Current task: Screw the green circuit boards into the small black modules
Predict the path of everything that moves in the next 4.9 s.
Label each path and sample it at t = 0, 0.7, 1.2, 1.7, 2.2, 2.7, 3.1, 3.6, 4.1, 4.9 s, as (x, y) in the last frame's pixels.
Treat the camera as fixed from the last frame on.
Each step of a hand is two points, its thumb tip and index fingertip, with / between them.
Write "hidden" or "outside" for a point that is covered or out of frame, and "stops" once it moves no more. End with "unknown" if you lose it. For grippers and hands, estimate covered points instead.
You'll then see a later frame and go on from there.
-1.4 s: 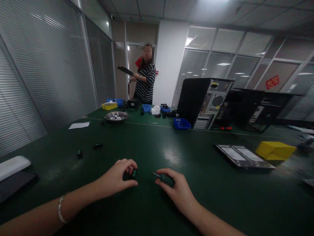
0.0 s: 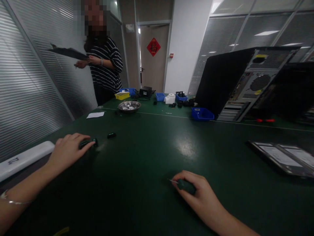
green-handled screwdriver: (185, 186) (186, 183) (187, 173) (186, 172) (186, 174) (185, 174) (185, 174) (183, 173) (182, 182) (178, 182)
small black module: (95, 142) (147, 158) (159, 173) (159, 173) (159, 173) (158, 173) (158, 172) (157, 172) (157, 172) (158, 174)
left hand: (93, 142)/(89, 139) (138, 161)/(145, 159) (155, 174)/(163, 175) (154, 174)/(163, 174) (154, 174)/(160, 174) (154, 175)/(160, 174) (154, 176)/(161, 171) (154, 175)/(160, 171) (155, 175)/(159, 172) (156, 177)/(160, 174)
right hand: (176, 186)/(171, 186) (176, 182)/(173, 183) (178, 176)/(175, 173) (180, 175)/(175, 173) (180, 177)/(176, 177) (178, 176)/(175, 178) (178, 176)/(174, 176) (181, 178)/(176, 168) (176, 184)/(169, 178) (175, 183)/(165, 173)

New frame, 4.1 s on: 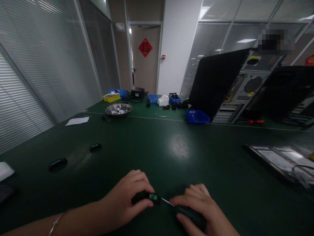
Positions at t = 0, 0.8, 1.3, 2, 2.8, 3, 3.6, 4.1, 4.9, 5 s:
green-handled screwdriver: (185, 212) (180, 212) (176, 215) (174, 215) (174, 217) (174, 216) (182, 209) (182, 212) (181, 224) (181, 222)
small black module: (153, 197) (153, 201) (153, 201) (154, 205) (155, 206) (155, 206) (149, 207) (157, 215) (158, 214) (158, 212)
small green circuit board: (153, 197) (154, 201) (152, 201) (154, 205) (155, 206) (156, 206) (149, 207) (157, 215) (157, 213) (158, 212)
left hand: (150, 203)/(155, 198) (151, 207)/(156, 201) (155, 210)/(161, 203) (157, 217)/(160, 208) (161, 221)/(159, 218) (160, 219)/(161, 214) (145, 199)/(156, 201) (150, 220)/(155, 219) (151, 215)/(149, 223) (152, 217)/(149, 222)
right hand: (178, 216)/(168, 208) (176, 214)/(163, 200) (178, 217)/(163, 205) (177, 216)/(161, 204) (176, 217)/(160, 206) (177, 218)/(160, 205) (180, 211)/(163, 194) (179, 213)/(163, 199) (181, 222)/(163, 215) (181, 222)/(164, 214)

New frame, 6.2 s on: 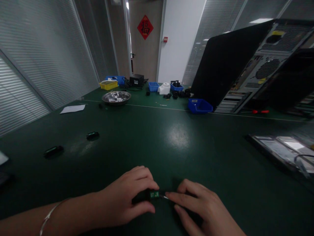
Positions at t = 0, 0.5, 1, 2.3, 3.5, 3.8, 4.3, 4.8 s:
green-handled screwdriver: (181, 206) (181, 207) (181, 205) (181, 203) (183, 198) (182, 198) (181, 206) (181, 207)
small black module: (155, 195) (154, 196) (155, 196) (156, 192) (151, 196) (153, 200) (155, 203) (154, 196)
small green circuit board: (155, 195) (154, 195) (155, 195) (156, 191) (151, 196) (153, 200) (154, 201) (154, 195)
left hand: (152, 208)/(159, 194) (152, 202)/(161, 194) (155, 204)/(161, 194) (156, 198)/(163, 192) (143, 194)/(162, 197) (146, 201)/(164, 201) (152, 208)/(160, 200) (157, 209)/(160, 195)
right hand: (179, 207)/(163, 200) (176, 207)/(162, 200) (176, 204)/(162, 195) (177, 202)/(161, 192) (179, 200)/(163, 187) (179, 200)/(164, 188) (177, 206)/(162, 197) (177, 207)/(161, 197)

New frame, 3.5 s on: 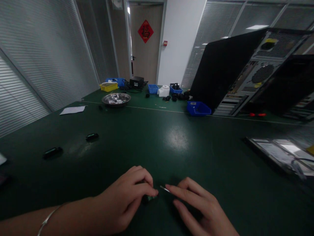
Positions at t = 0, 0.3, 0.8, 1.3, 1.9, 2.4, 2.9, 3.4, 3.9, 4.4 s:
green-handled screwdriver: (181, 200) (180, 200) (179, 208) (179, 209) (179, 206) (179, 205) (180, 204) (186, 198) (187, 201) (171, 220)
small black module: (150, 198) (151, 202) (153, 205) (153, 198) (153, 195) (155, 193) (157, 193) (150, 181) (151, 183) (151, 179)
small green circuit board: (150, 198) (152, 202) (152, 203) (152, 197) (153, 194) (154, 190) (155, 191) (152, 194) (149, 197) (149, 197)
left hand: (141, 195)/(160, 199) (145, 203)/(162, 202) (150, 210)/(158, 201) (155, 211)/(158, 197) (156, 202)/(160, 195) (156, 198)/(160, 194) (159, 199)/(162, 192) (153, 202)/(157, 172) (147, 188)/(155, 181) (147, 177)/(154, 179)
right hand: (177, 202)/(161, 188) (177, 202)/(162, 189) (175, 208)/(161, 199) (175, 209)/(159, 199) (174, 205)/(158, 195) (175, 204)/(159, 194) (174, 205)/(159, 194) (180, 198)/(165, 186) (179, 205)/(168, 188) (173, 223)/(158, 210)

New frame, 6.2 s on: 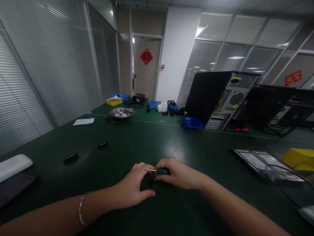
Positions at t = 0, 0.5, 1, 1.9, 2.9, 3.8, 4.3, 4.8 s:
green-handled screwdriver: (161, 171) (160, 171) (169, 167) (196, 200) (193, 206) (193, 208) stops
small black module: (150, 180) (153, 182) (154, 180) (98, 154) stops
small green circuit board: (155, 178) (155, 182) (154, 178) (98, 153) hidden hidden hidden hidden
left hand: (153, 195)/(157, 176) (153, 191)/(156, 172) (149, 182)/(155, 166) (94, 157)/(97, 150) (100, 154)/(96, 152) stops
right hand: (158, 179)/(155, 179) (155, 181)/(154, 180) (163, 174)/(162, 174) (187, 203)/(183, 206) (187, 209)/(182, 213) (190, 213)/(182, 214) (189, 212)/(181, 214) (191, 213)/(182, 216)

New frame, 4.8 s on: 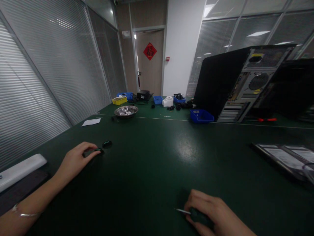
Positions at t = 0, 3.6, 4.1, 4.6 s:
green-handled screwdriver: (198, 216) (197, 216) (199, 217) (198, 195)
small black module: (107, 144) (107, 144) (109, 143) (160, 180)
left hand: (101, 152)/(98, 149) (98, 155)/(98, 153) (107, 145)/(106, 142) (161, 190)/(163, 181)
right hand: (196, 221)/(185, 223) (193, 219)/(184, 222) (191, 218)/(185, 222) (188, 199)/(182, 192)

